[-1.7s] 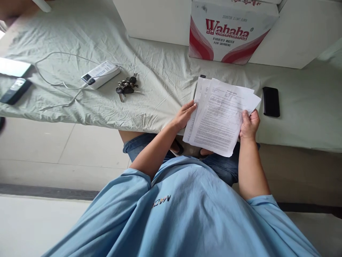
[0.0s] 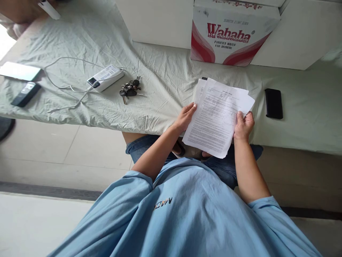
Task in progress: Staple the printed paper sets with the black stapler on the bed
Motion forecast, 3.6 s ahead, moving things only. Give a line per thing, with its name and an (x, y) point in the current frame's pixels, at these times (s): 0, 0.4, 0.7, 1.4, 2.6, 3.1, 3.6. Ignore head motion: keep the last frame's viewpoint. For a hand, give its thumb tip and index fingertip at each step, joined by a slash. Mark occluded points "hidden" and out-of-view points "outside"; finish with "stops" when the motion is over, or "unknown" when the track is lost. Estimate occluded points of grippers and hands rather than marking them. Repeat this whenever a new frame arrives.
stack of printed papers: (217, 117) (219, 115) (216, 116) (213, 114) (212, 112) (220, 112) (228, 118)
left hand: (198, 103)/(201, 108) (197, 103)/(201, 107) (198, 103)/(201, 108) (195, 102)/(200, 105) (195, 101)/(199, 104) (196, 107)/(199, 108) (193, 110)/(194, 95)
right hand: (239, 111)/(239, 113) (246, 105)/(244, 113) (241, 103)/(239, 110) (229, 114)/(236, 110) (217, 149)/(222, 154) (222, 143)/(221, 140) (247, 129)/(250, 125)

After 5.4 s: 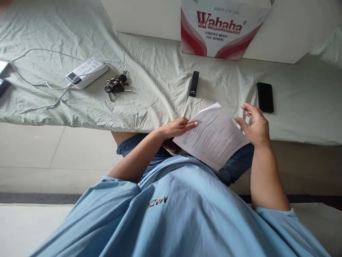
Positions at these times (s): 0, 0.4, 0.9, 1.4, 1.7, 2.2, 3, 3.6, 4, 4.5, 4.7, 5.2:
stack of printed papers: (213, 136) (218, 139) (219, 131) (214, 130) (213, 130) (208, 127) (205, 125) (205, 126) (204, 125) (220, 117) (216, 113) (217, 112)
left hand: (203, 125)/(186, 134) (212, 133)/(191, 136) (197, 111)/(187, 120) (198, 105)/(190, 116) (195, 101)/(188, 106) unknown
right hand: (234, 119)/(240, 107) (223, 108)/(226, 117) (245, 98)/(251, 109) (242, 104)/(239, 109) (227, 109)/(229, 113) (220, 105)/(225, 109) (226, 103)/(231, 113) (226, 105)/(230, 113) (223, 106)/(225, 111) (241, 105)/(242, 104) (239, 106)/(238, 109) (231, 113)/(234, 113)

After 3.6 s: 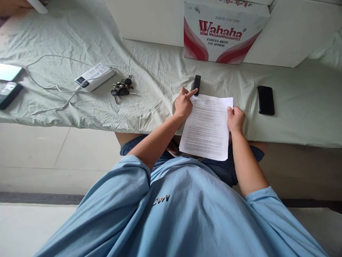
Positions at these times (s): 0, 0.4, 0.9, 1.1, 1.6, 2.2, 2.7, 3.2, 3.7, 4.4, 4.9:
stack of printed papers: (206, 127) (206, 127) (222, 119) (218, 115) (218, 114) (219, 114) (217, 118) (215, 118) stops
left hand: (191, 96)/(196, 90) (191, 99)/(197, 89) (200, 100)/(199, 113) (205, 111)/(200, 118) (203, 112)/(201, 114) (201, 111)/(200, 115) (200, 112)/(199, 112) (196, 106)/(201, 109) (203, 114)/(202, 114) stops
right hand: (228, 107)/(232, 115) (225, 108)/(226, 113) (242, 107)/(243, 106) (240, 108)/(239, 110) (232, 115)/(235, 115) (236, 115)/(239, 116) (236, 114)/(238, 111) (237, 113)/(237, 112) (235, 113)/(234, 112) unknown

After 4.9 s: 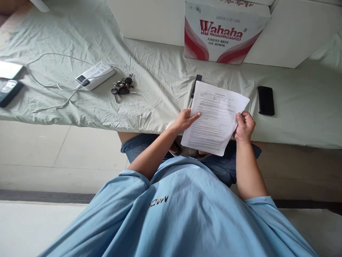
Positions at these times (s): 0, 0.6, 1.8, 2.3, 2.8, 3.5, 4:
stack of printed papers: (214, 118) (208, 102) (220, 111) (219, 117) (213, 125) (217, 129) (212, 128)
left hand: (203, 113)/(203, 115) (192, 101)/(194, 103) (190, 109)/(187, 104) (192, 105)/(183, 112) unknown
right hand: (237, 113)/(238, 116) (238, 133)/(235, 136) (235, 120)/(240, 116) (237, 130)/(238, 129) (246, 134)/(243, 140) (233, 110)/(232, 116) (223, 107)/(232, 114)

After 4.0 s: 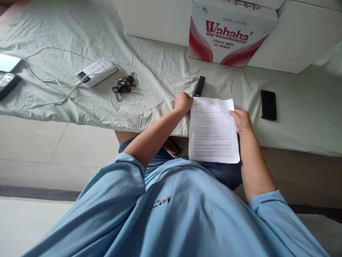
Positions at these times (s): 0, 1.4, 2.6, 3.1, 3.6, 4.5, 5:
stack of printed papers: (214, 130) (214, 127) (215, 121) (214, 121) (217, 123) stops
left hand: (190, 99)/(191, 102) (193, 100)/(201, 91) (202, 111)/(193, 114) (198, 103)/(200, 106) stops
right hand: (225, 110)/(234, 117) (227, 108)/(234, 114) (231, 115)/(234, 112) (234, 114)/(235, 112) (238, 112)/(237, 114) (240, 112)/(238, 113) (248, 110)/(247, 117)

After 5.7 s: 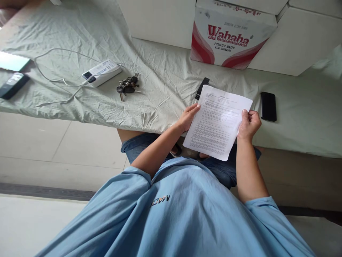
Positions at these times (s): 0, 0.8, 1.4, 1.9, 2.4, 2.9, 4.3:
stack of printed papers: (217, 122) (217, 121) (223, 120) (225, 119) (220, 123) (219, 107) (218, 115)
left hand: (202, 103)/(204, 108) (203, 104)/(204, 107) (206, 113)/(207, 108) (205, 112)/(206, 110) (206, 110)/(208, 113) (196, 101)/(199, 102) (196, 110)/(190, 115)
right hand: (245, 108)/(244, 115) (243, 108)/(242, 114) (242, 116)/(240, 119) (244, 116)/(242, 116) (239, 116)/(238, 117) (246, 151)/(235, 131) (238, 130)/(240, 125)

